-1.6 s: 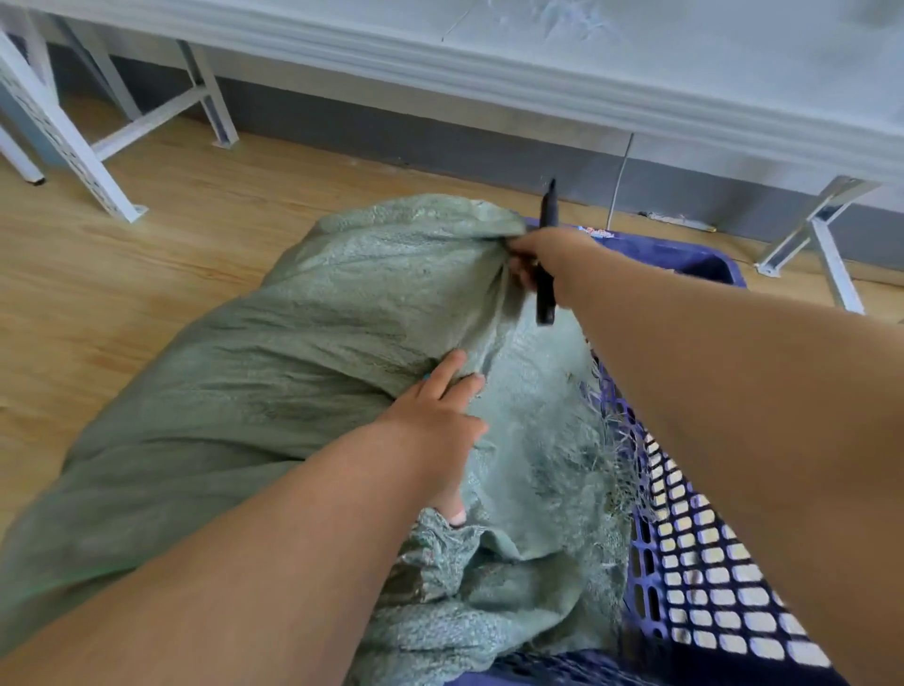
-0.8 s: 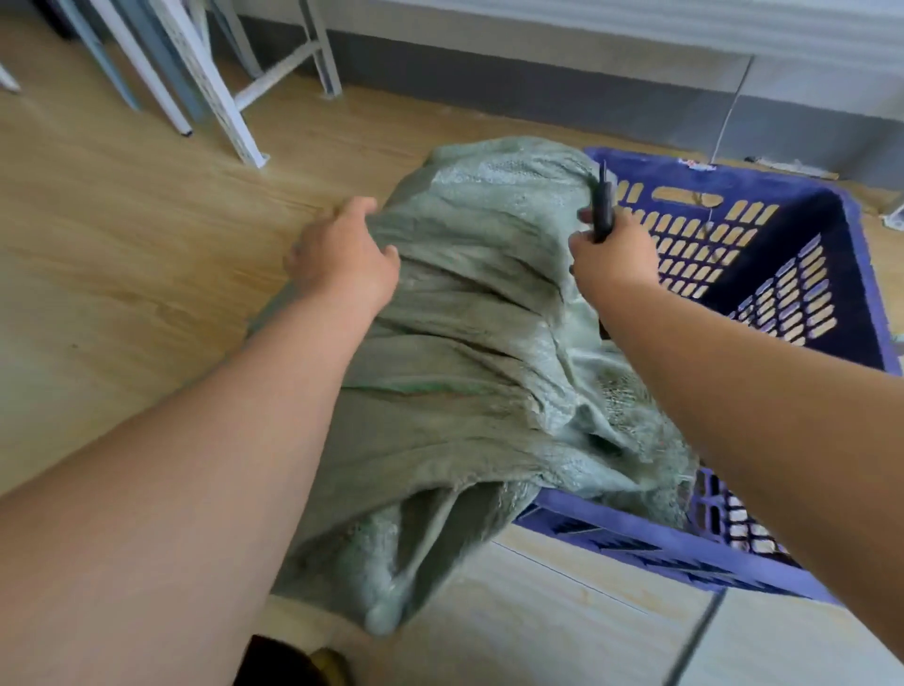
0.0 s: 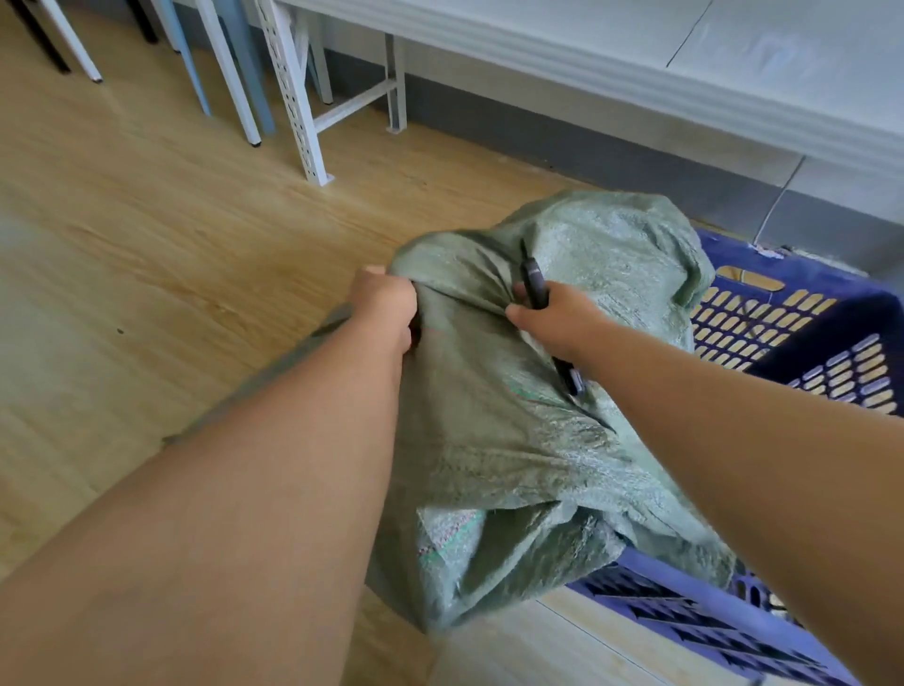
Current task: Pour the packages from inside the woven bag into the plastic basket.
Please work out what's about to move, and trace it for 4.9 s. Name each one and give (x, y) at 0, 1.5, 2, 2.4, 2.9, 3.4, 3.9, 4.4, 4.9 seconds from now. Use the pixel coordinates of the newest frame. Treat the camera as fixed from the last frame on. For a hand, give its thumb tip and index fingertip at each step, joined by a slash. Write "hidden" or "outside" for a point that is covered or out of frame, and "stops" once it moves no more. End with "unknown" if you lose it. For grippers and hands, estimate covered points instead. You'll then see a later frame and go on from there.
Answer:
green woven bag: (501, 403) (577, 330) outside hidden outside hidden hidden hidden hidden
black utility knife: (551, 322) (721, 226) outside hidden hidden hidden hidden hidden hidden
left hand: (407, 280)/(415, 273) (414, 219)/(403, 222) outside unknown
right hand: (508, 307)/(514, 297) (711, 232)/(713, 243) outside unknown

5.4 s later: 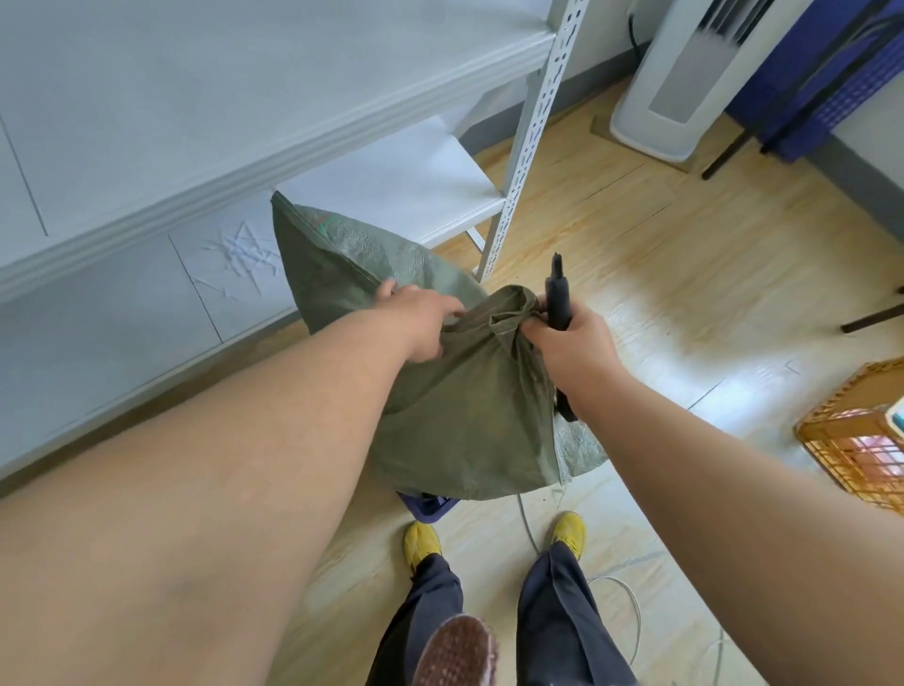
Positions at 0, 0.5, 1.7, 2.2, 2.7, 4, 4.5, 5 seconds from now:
green woven bag: (452, 368) (462, 363) (431, 325) (431, 306) (451, 331) (513, 354) (504, 370) (486, 360)
black utility knife: (559, 332) (572, 325) (547, 252) (576, 161) (543, 251) (610, 266) (597, 267) (573, 259)
left hand: (436, 339)/(463, 320) (510, 262)/(496, 257) (403, 287)/(405, 292) (415, 231)/(405, 236) (426, 242)/(417, 249) (430, 227)/(431, 232) (443, 255)/(454, 253) (425, 230)/(443, 209)
right hand: (528, 316)/(524, 308) (524, 330)/(543, 296) (490, 228)/(498, 221) (535, 177)/(539, 168) (484, 245)/(500, 219) (550, 242)/(562, 237) (542, 242)/(554, 243) (521, 233)/(530, 235)

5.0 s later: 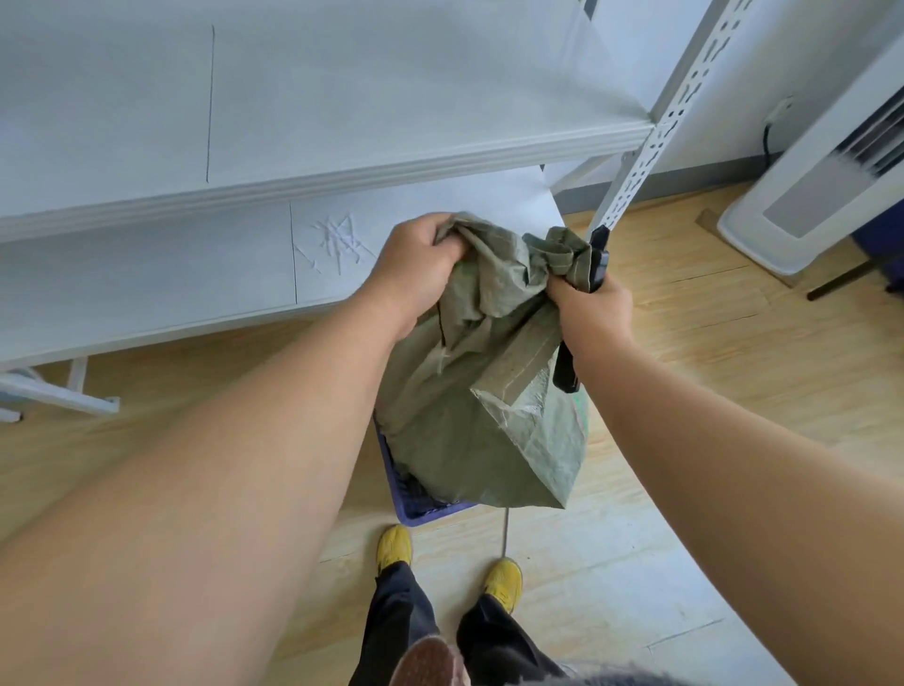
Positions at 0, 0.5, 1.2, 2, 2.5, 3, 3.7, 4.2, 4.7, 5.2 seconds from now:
green woven bag: (480, 368) (479, 352) (455, 319) (434, 309) (428, 315) (426, 310) (421, 319) (474, 359) (472, 330) (452, 316)
black utility knife: (582, 308) (555, 282) (517, 312) (507, 308) (514, 301) (500, 257) (511, 275) (575, 315) (556, 290) (529, 273)
left hand: (461, 247)/(481, 234) (471, 272)/(474, 270) (438, 213)/(426, 218) (410, 229)/(398, 219) (362, 244)/(372, 214) (371, 301)/(362, 281) (344, 305)/(338, 272) (448, 242)/(453, 251) (423, 341)/(428, 341) (422, 315)/(432, 313)
right hand: (545, 274)/(551, 278) (496, 241)/(520, 252) (469, 285)/(487, 288) (476, 297)/(474, 283) (473, 253)/(487, 252) (466, 252)/(473, 256) (466, 243)/(474, 243) (531, 297)/(551, 286) (529, 275)/(538, 260) (500, 252)/(514, 239)

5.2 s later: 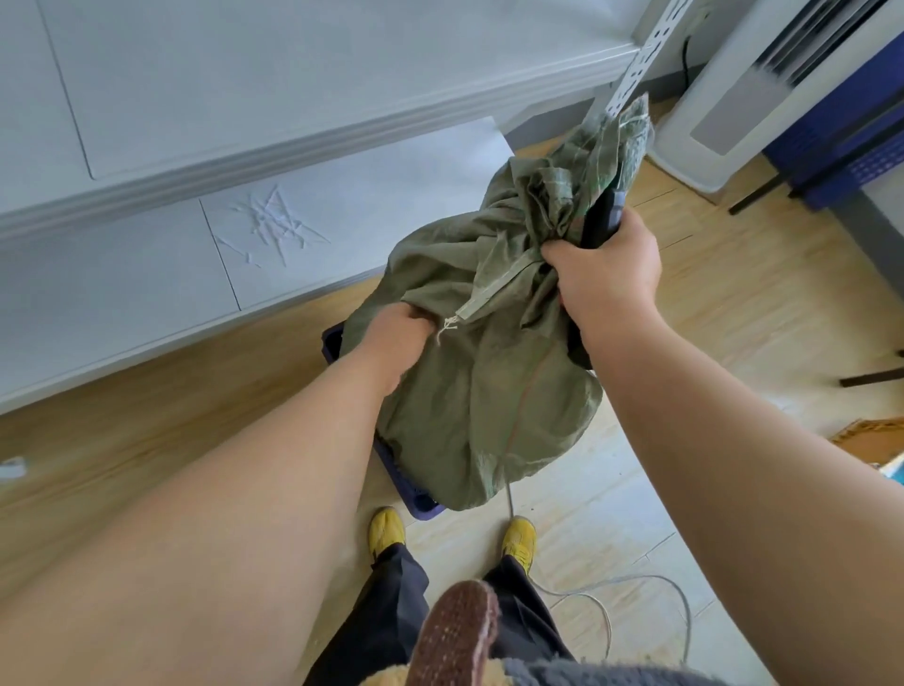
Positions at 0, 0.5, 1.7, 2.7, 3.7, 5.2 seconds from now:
green woven bag: (487, 318) (478, 329) (466, 354) (465, 323) (467, 355) (434, 362)
black utility knife: (596, 262) (580, 272) (529, 304) (539, 265) (530, 346) (530, 298)
left hand: (437, 317)/(447, 312) (415, 326)/(427, 310) (434, 304)/(457, 274) (421, 333)/(428, 336) (423, 301)/(435, 288) (369, 376)/(358, 363)
right hand: (551, 238)/(575, 222) (537, 249)/(558, 232) (446, 305)/(507, 253) (499, 267)/(517, 236) (466, 334)/(484, 287) (515, 318)/(508, 279)

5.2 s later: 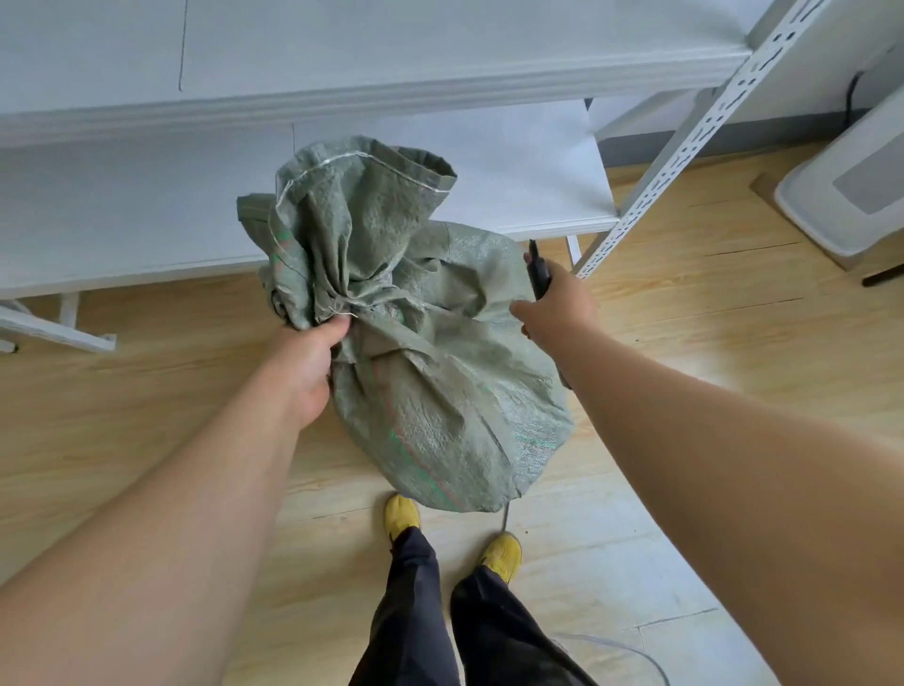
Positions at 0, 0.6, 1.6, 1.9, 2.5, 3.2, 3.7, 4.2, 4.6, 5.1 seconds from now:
green woven bag: (424, 325) (412, 313) (413, 271) (399, 247) (404, 259) (371, 278) (352, 300) (339, 239) (355, 234) (330, 232)
black utility knife: (542, 290) (512, 254) (584, 314) (588, 335) (507, 356) (434, 378) (440, 363) (507, 354) (481, 349) (420, 278)
left hand: (352, 316)/(350, 304) (355, 273)/(339, 273) (358, 220)/(325, 213) (332, 184)/(291, 172) (391, 207)/(364, 213) (370, 233)/(347, 223) (350, 312)/(337, 271) (274, 181)/(274, 141) (296, 157)/(313, 152) (287, 200)/(299, 185)
right hand: (520, 306)/(526, 266) (461, 242)/(476, 245) (530, 288)/(535, 272) (539, 309)/(540, 291) (444, 356)/(484, 310) (424, 357)/(416, 339) (402, 326)/(397, 298) (472, 324)/(477, 290) (417, 335)/(437, 277) (352, 267)/(377, 247)

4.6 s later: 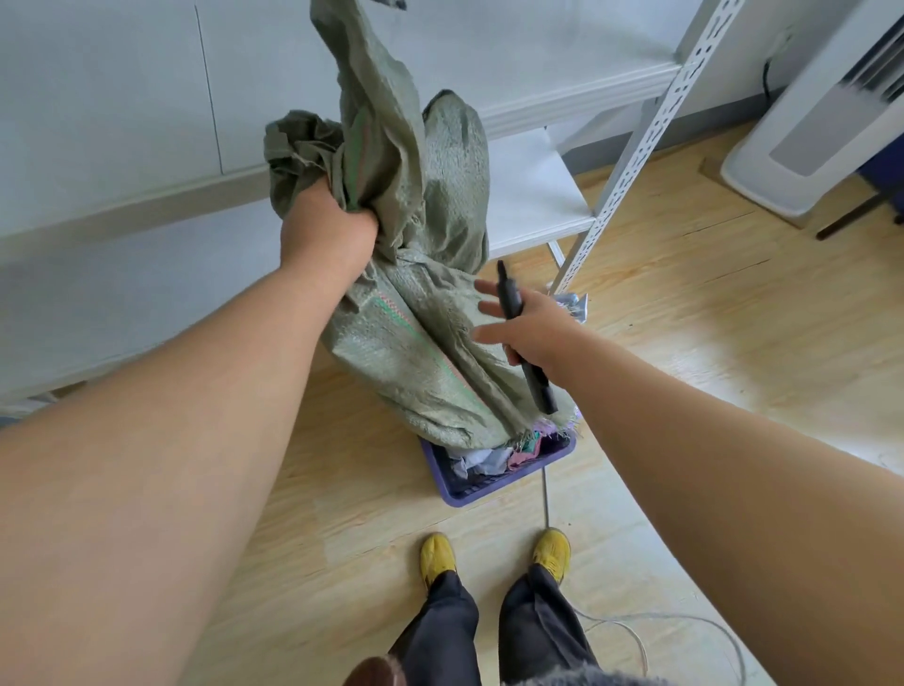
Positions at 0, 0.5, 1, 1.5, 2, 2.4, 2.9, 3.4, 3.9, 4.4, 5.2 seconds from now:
green woven bag: (410, 262) (387, 264) (402, 253) (407, 269) (411, 266) (411, 267) (419, 277) (472, 297) (447, 342) (437, 352) (432, 362)
black utility knife: (524, 337) (469, 286) (443, 373) (448, 392) (476, 383) (487, 383) (487, 412) (541, 382) (519, 374) (519, 408) (510, 395)
left hand: (360, 209)/(369, 204) (355, 244)/(356, 232) (392, 242)/(374, 215) (405, 256)/(379, 228) (448, 400)/(413, 374) (375, 316)/(379, 317) (371, 307)/(366, 307) (481, 301)/(403, 260) (488, 404)/(485, 416) (463, 364)/(465, 360) (474, 370)/(445, 362)
right hand: (471, 334)/(474, 286) (415, 287)/(429, 269) (402, 345)/(414, 348) (402, 359)/(411, 362) (433, 355)/(445, 355) (443, 359)/(446, 344) (436, 399)/(446, 369) (500, 359)/(518, 365) (485, 351)/(499, 355) (493, 394)/(497, 381) (483, 393)/(491, 388)

